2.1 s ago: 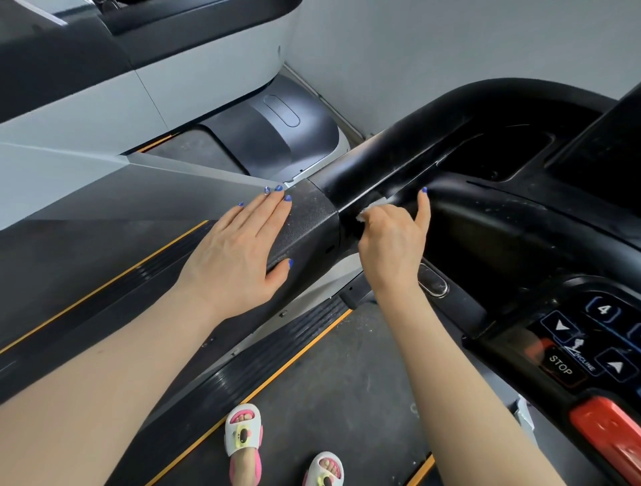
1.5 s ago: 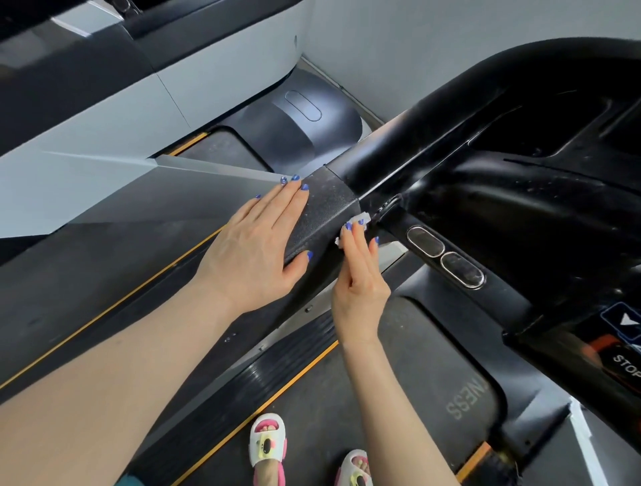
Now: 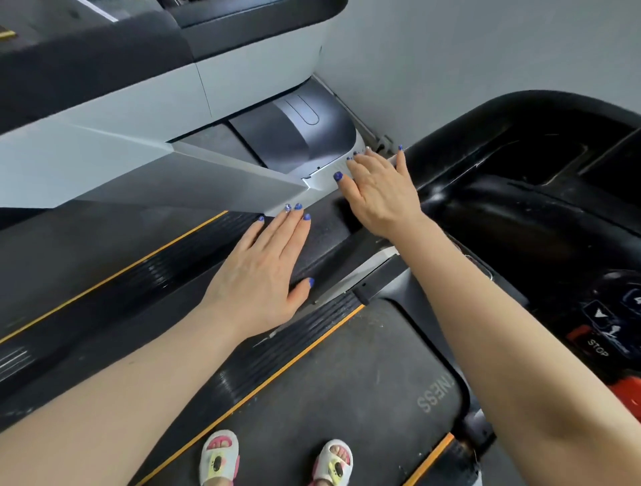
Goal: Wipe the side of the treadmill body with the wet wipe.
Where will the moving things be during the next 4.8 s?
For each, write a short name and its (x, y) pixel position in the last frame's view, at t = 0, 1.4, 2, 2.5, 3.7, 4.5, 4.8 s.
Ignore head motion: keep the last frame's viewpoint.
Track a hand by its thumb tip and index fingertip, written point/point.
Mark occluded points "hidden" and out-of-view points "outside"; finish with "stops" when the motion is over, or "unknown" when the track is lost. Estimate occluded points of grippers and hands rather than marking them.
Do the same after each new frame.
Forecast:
left hand: (304, 275)/(298, 216) (296, 283)/(290, 226) (263, 312)/(255, 245) (263, 319)/(255, 248) (182, 358)/(190, 289) (189, 357)/(189, 285) (152, 368)/(153, 297)
right hand: (342, 170)/(352, 173) (330, 184)/(330, 172) (305, 228)/(328, 196) (276, 269)/(304, 225) (267, 227)/(297, 209) (243, 215)/(276, 210) (245, 216)/(277, 214)

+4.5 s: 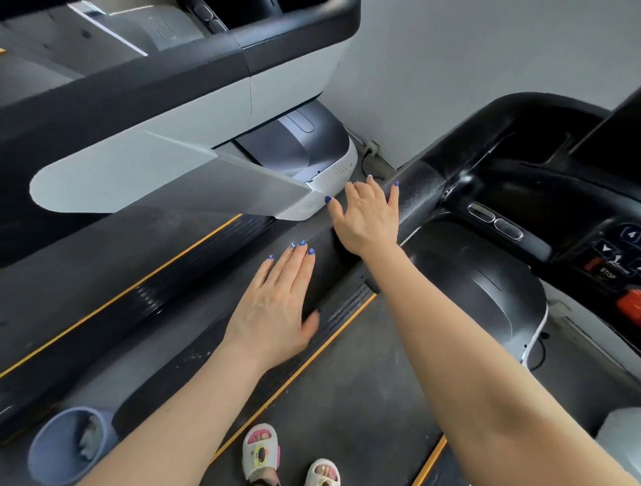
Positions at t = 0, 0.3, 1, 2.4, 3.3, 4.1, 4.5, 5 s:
left hand: (312, 309)/(304, 252) (297, 314)/(283, 261) (271, 324)/(253, 280) (266, 336)/(254, 285) (209, 392)/(209, 338) (185, 426)/(181, 370) (176, 447)/(163, 392) (170, 462)/(149, 412)
right hand: (334, 196)/(350, 193) (337, 196)/(352, 196) (325, 208)/(339, 220) (300, 234)/(312, 235) (274, 256)/(298, 244) (239, 309)/(269, 275) (234, 314)/(257, 280) (179, 403)/(204, 338)

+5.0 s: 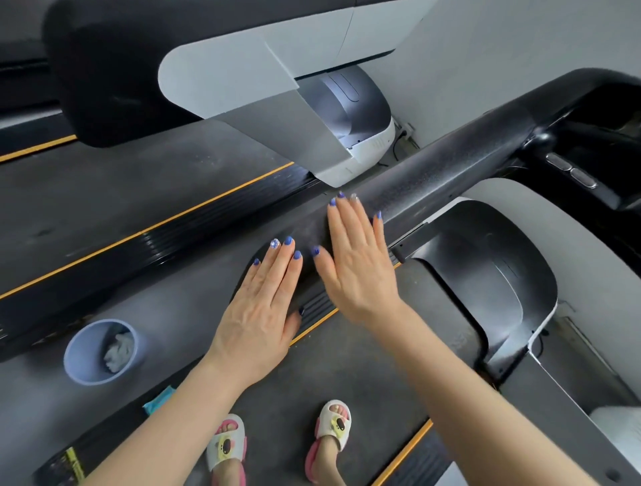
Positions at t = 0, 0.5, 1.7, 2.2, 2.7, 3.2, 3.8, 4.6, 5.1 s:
white wet wipe: hidden (313, 223) (337, 233) (328, 239) (302, 241) (282, 257) (262, 269) (273, 292) (292, 314)
left hand: (292, 304)/(290, 251) (290, 300)/(292, 250) (327, 216)/(314, 194) (321, 242)/(321, 209) (307, 267)/(295, 227) (299, 283)/(270, 243) (283, 295)/(245, 259) (269, 315)/(263, 287) (270, 329)/(279, 326)
right hand: (321, 243)/(337, 202) (307, 245)/(322, 198) (355, 176)/(341, 171) (354, 177)/(342, 176) (347, 180)/(337, 176) (320, 185)/(312, 182) (317, 191)/(308, 189) (324, 193)/(318, 190) (312, 320)/(308, 295)

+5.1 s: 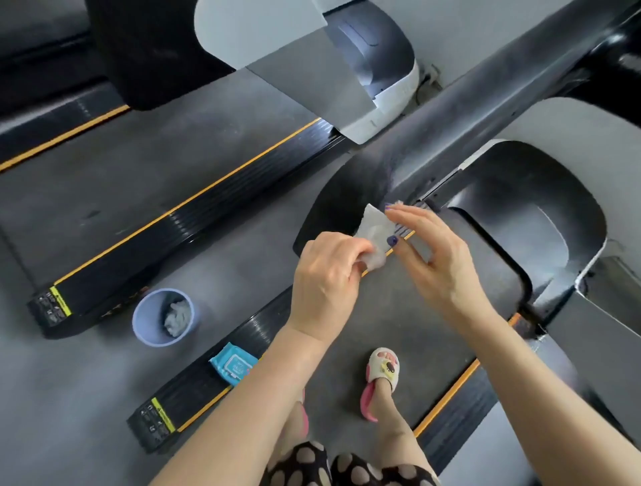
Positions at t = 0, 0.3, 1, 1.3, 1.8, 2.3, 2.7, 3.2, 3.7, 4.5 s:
white wet wipe: (374, 235) (381, 268) (339, 255) (340, 255) (354, 251) (359, 232) (366, 215) (353, 235) (370, 232) (383, 222)
left hand: (352, 252)/(360, 249) (369, 260)/(363, 268) (330, 227)/(354, 192) (344, 230)/(350, 191) (337, 226)/(349, 192) (332, 227)/(352, 196) (334, 227)/(351, 195) (350, 234)/(371, 212) (349, 233)/(373, 210) (359, 226)/(386, 201)
right hand: (396, 238)/(387, 215) (386, 268)/(381, 252) (337, 274)/(342, 257) (303, 280)/(336, 256) (328, 274)/(356, 249) (336, 265)/(360, 232) (344, 252)/(369, 216) (334, 271)/(352, 238) (352, 261)/(368, 229) (369, 251)/(386, 215)

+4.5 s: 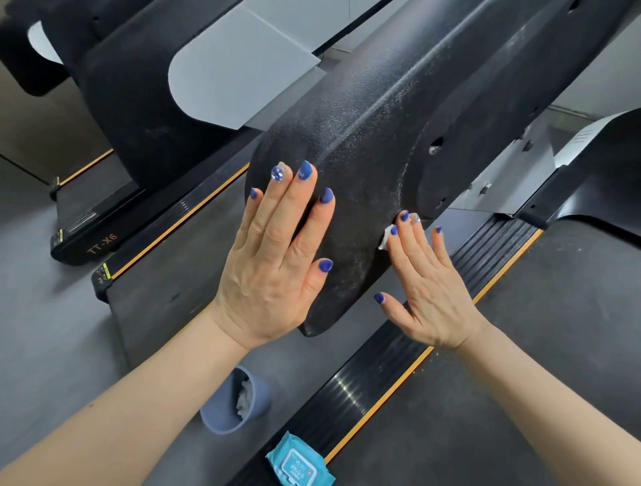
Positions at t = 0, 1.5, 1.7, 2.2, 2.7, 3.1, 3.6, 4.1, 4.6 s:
white wet wipe: (390, 234) (407, 124) (442, 76) (465, 108) (428, 162) (432, 193) (424, 177) (465, 122) (482, 120)
left hand: (319, 240)/(325, 181) (375, 127)/(387, 62) (373, 133)/(380, 68) (379, 142)/(381, 76) (448, 85)/(471, 3) (430, 105)/(447, 10) (406, 136)/(425, 37) (416, 128)/(434, 28) (420, 127)/(434, 36)
right hand: (379, 284)/(390, 221) (384, 184)/(409, 128) (399, 155)/(436, 87) (423, 156)/(475, 105) (402, 221)/(438, 150) (426, 235)/(433, 178) (424, 215)/(429, 159) (466, 159)/(477, 89) (476, 155)/(477, 96)

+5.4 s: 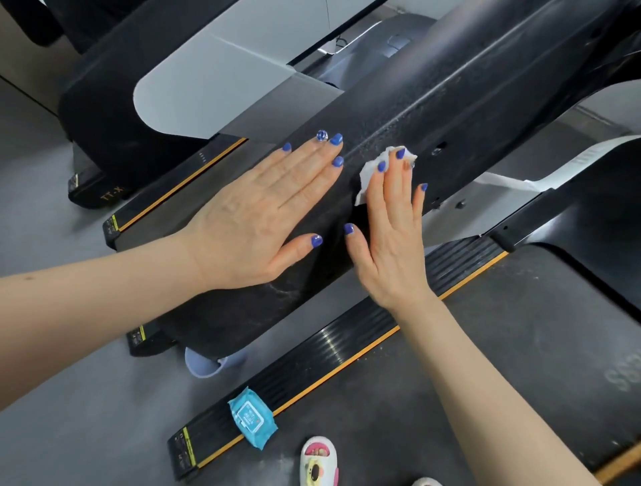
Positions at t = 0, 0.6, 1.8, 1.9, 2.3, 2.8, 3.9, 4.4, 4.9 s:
white wet wipe: (382, 170) (369, 247) (389, 166) (397, 142) (412, 158) (413, 172) (407, 225) (406, 184) (432, 128)
left hand: (318, 222)/(330, 151) (321, 224)/(339, 159) (317, 223)/(337, 159) (317, 222)/(338, 158) (317, 227)/(339, 162) (363, 183)/(389, 110) (376, 182)/(394, 105) stops
right hand: (351, 214)/(385, 160) (357, 284)/(363, 242) (379, 207)/(390, 148) (379, 184)/(404, 111) (386, 196)/(415, 137) (386, 224)/(408, 166) (401, 259)/(400, 219) (395, 229)/(404, 179) (418, 183)/(434, 116)

